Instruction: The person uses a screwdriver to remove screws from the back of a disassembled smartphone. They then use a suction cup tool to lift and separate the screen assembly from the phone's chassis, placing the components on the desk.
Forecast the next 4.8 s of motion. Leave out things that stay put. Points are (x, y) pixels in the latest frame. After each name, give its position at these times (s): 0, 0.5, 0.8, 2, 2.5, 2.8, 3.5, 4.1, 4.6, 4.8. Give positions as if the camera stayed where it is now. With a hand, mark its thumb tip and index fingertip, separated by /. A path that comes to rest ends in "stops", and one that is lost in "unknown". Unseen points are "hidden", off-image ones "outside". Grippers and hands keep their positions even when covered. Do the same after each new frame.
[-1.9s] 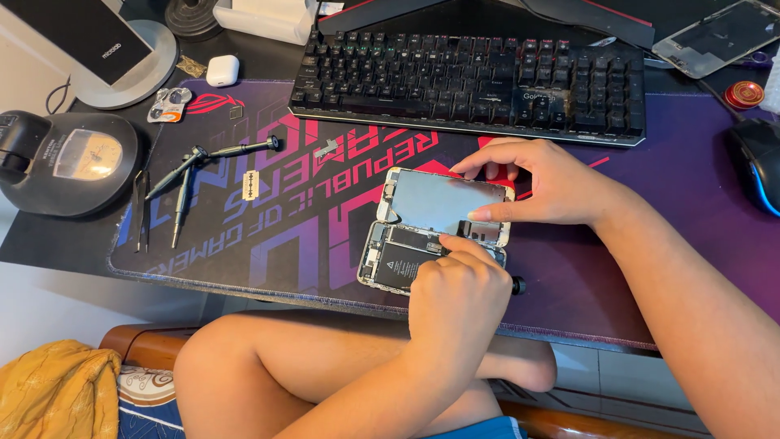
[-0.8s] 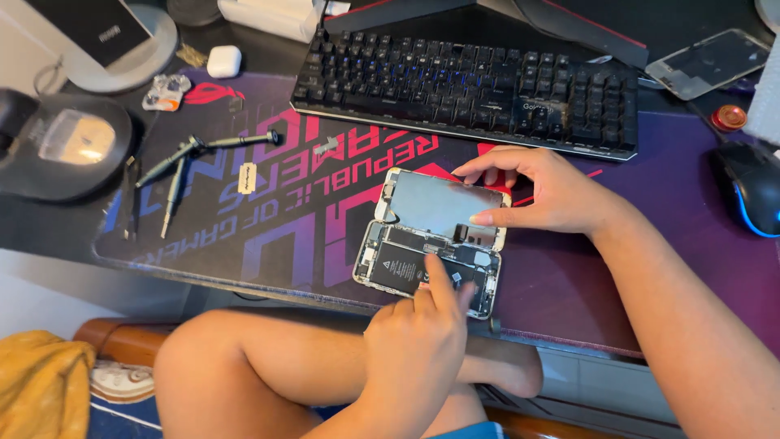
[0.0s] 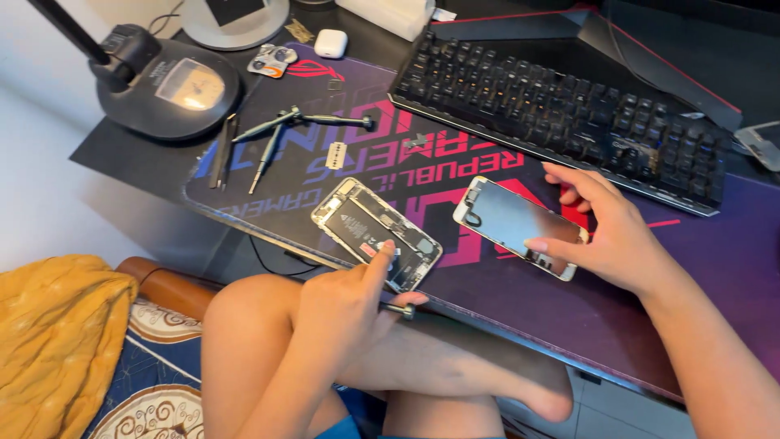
open phone chassis with battery: (375, 234) (301, 191) (282, 163) stops
white phone screen assembly: (520, 227) (511, 231) (515, 260) (474, 264) (485, 266) (485, 271) (482, 268) (488, 267) stops
dark precision screwdriver with cross-marked cap: (394, 309) (306, 273) (299, 243) (407, 218) (420, 219) (429, 220) hidden hidden (433, 199) (410, 176)
left hand: (421, 296)/(386, 246) (311, 255)/(305, 221) (281, 226)/(269, 209) (405, 211)/(411, 186) (447, 220)/(429, 191) (453, 220)/(444, 190) (463, 197)/(466, 175) (472, 222)/(456, 151) (439, 215)/(429, 151) (432, 195)/(385, 127)
right hand: (535, 248)/(544, 170) (509, 265)/(507, 202) (503, 264)/(507, 208) (466, 287)/(459, 222) (468, 281)/(464, 219) (468, 282)/(462, 218) (477, 274)/(470, 210) (478, 266)/(462, 207) stops

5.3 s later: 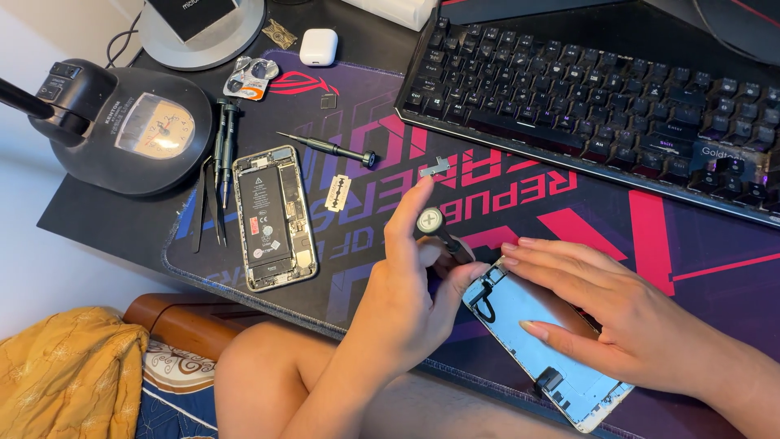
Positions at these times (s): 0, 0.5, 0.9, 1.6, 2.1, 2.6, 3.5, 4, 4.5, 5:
dark precision screwdriver with cross-marked cap: (448, 240) (446, 240) (450, 241) (454, 244) (453, 245) (446, 243) (490, 288) (506, 294) (420, 153) (408, 142)
left hand: (476, 268)/(425, 185) (474, 267)/(425, 185) (478, 272)/(432, 184) (477, 272)/(440, 187) (476, 272)/(438, 185) (474, 272)/(434, 185) (449, 293)/(465, 289) (462, 286)/(469, 293) (383, 166)/(389, 162) (383, 156)/(393, 153)

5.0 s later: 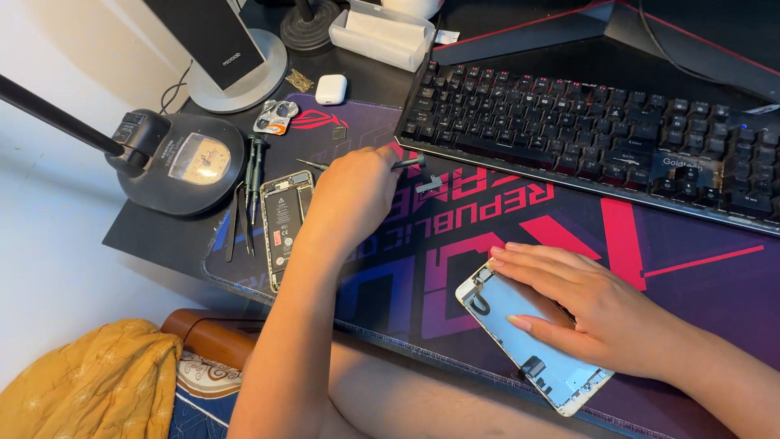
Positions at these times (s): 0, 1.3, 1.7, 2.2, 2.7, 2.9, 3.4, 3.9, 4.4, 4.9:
white phone screen assembly: (535, 338) (538, 338) (536, 339) (537, 338) (533, 337) (525, 340) (515, 367) (518, 370) (519, 377) (513, 363)
dark precision screwdriver with cross-marked cap: (405, 162) (416, 226) (426, 229) (433, 229) (429, 238) (431, 264) (448, 273) (489, 285) (520, 299) hidden
left hand: (383, 174)/(393, 172) (416, 230)/(419, 188) (426, 233)/(430, 187) (433, 234)/(421, 189) (424, 253)/(424, 243) (431, 258)/(449, 261) (469, 285)/(411, 252) (493, 288)/(480, 264) (506, 295)/(562, 300) (513, 276)/(529, 267)
right hand: (520, 326)/(492, 265) (521, 327)/(493, 265) (521, 327)/(490, 266) (521, 327)/(492, 266) (512, 338)/(489, 269) (499, 344)/(484, 273) (490, 353)/(508, 283) (499, 344)/(509, 280) (503, 328)/(505, 283) (507, 309)/(507, 287)

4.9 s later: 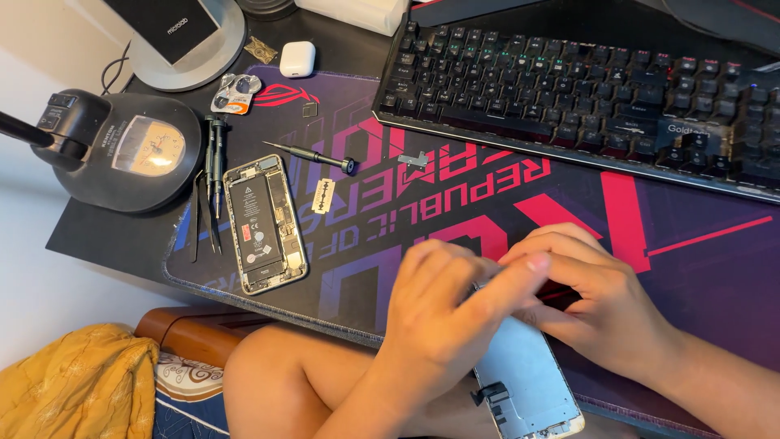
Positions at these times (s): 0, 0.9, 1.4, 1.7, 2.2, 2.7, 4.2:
dark precision screwdriver with cross-marked cap: hidden hidden hidden hidden (503, 278) (475, 267) (478, 267)
left hand: (513, 267)/(535, 260) (517, 287)/(545, 249) (505, 279)/(541, 258) (532, 252)/(563, 248) (509, 275)/(552, 273) (494, 279)/(461, 224) (488, 275)/(469, 231)
right hand: (506, 301)/(505, 276) (514, 300)/(506, 274) (506, 285)/(515, 283) (503, 330)/(508, 269) (507, 320)/(496, 265) (504, 330)/(491, 264) (504, 321)/(492, 264)

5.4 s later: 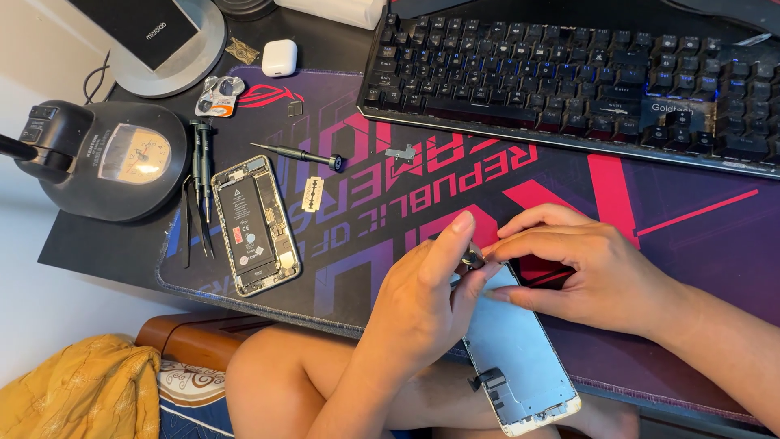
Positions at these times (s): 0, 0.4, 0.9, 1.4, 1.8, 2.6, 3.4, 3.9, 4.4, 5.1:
left hand: (486, 264)/(462, 226) (482, 262)/(463, 226) (486, 266)/(461, 232) (488, 260)/(488, 244) (480, 259)/(491, 251) (484, 261)/(487, 252) (482, 259)/(488, 249) (505, 283)/(539, 261) (522, 284)/(511, 240) (503, 268)/(507, 240)
right hand: (498, 299)/(485, 259) (500, 296)/(485, 258) (497, 297)/(486, 259) (496, 294)/(487, 259) (495, 294)/(489, 257) (497, 294)/(488, 258) (494, 294)/(488, 257) (503, 289)/(501, 266) (492, 308)/(489, 268) (499, 293)/(496, 264)

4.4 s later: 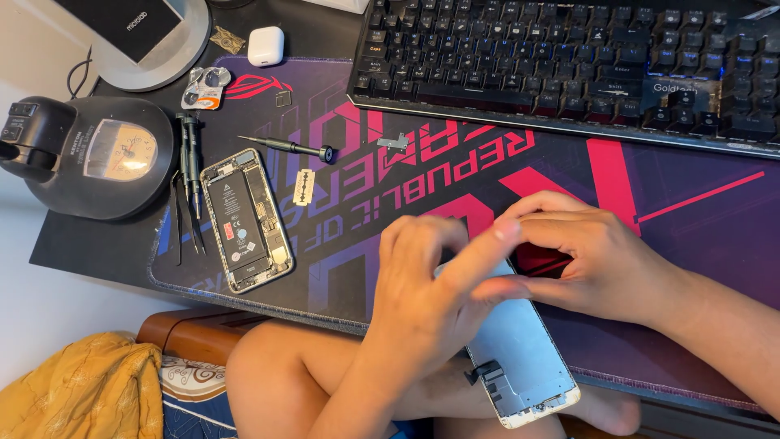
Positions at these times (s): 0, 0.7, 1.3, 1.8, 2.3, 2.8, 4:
left hand: (519, 276)/(507, 230) (499, 259)/(502, 232) (470, 255)/(436, 204) (464, 248)/(428, 200) (470, 248)/(439, 207) (482, 253)/(513, 238) (471, 249)/(446, 213)
right hand: (489, 300)/(486, 259) (497, 285)/(493, 255) stops

